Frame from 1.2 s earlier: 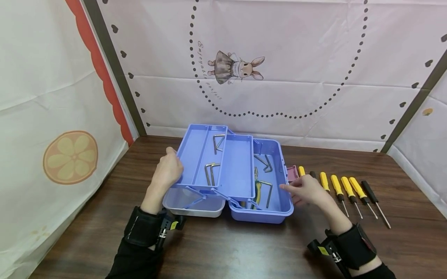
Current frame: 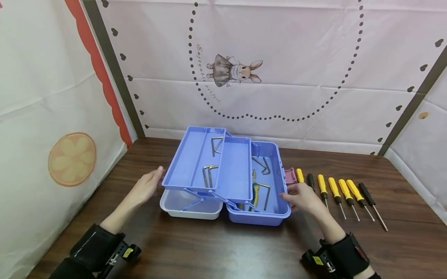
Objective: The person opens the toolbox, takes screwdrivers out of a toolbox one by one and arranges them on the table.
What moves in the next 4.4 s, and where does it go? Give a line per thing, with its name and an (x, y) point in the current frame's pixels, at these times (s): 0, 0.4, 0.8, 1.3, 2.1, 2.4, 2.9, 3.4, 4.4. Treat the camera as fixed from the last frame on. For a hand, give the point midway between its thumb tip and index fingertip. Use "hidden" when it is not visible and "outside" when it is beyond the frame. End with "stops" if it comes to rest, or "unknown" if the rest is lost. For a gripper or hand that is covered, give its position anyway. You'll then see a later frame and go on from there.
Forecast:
blue toolbox with white lid and pink handle: (232, 178) (232, 178) (232, 178) (233, 175) (243, 171) (244, 171) (247, 170) (247, 169) (255, 171)
left hand: (157, 168) (160, 192) (161, 197) (157, 181) (203, 153) (215, 153) (233, 156) (251, 165) (221, 166)

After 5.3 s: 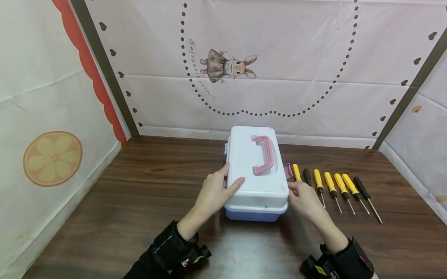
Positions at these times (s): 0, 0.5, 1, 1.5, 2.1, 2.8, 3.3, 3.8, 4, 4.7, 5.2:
left hand: (227, 169) (227, 168) (227, 168) (227, 169) (227, 169) (227, 169) (228, 169) (227, 169) (230, 170) (280, 197) (277, 197)
right hand: (274, 184) (286, 175) (285, 169) (277, 168) (276, 161) (273, 166) (273, 167) (272, 165) (273, 155) (256, 133) (256, 134)

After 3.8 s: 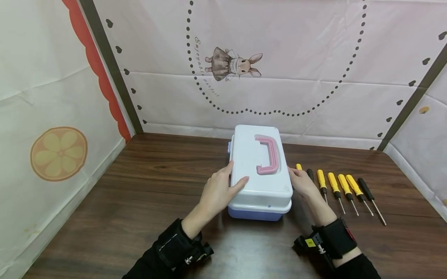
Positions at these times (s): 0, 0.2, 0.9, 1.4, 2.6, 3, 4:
blue toolbox with white lid and pink handle: (259, 172) (259, 172) (258, 172) (256, 172) (257, 176) (257, 176) (257, 155)
left hand: (231, 168) (233, 169) (284, 196) (281, 196) (211, 191) (204, 179) (216, 156)
right hand: (275, 165) (277, 154) (260, 132) (260, 133) (286, 176) (289, 188) (285, 161)

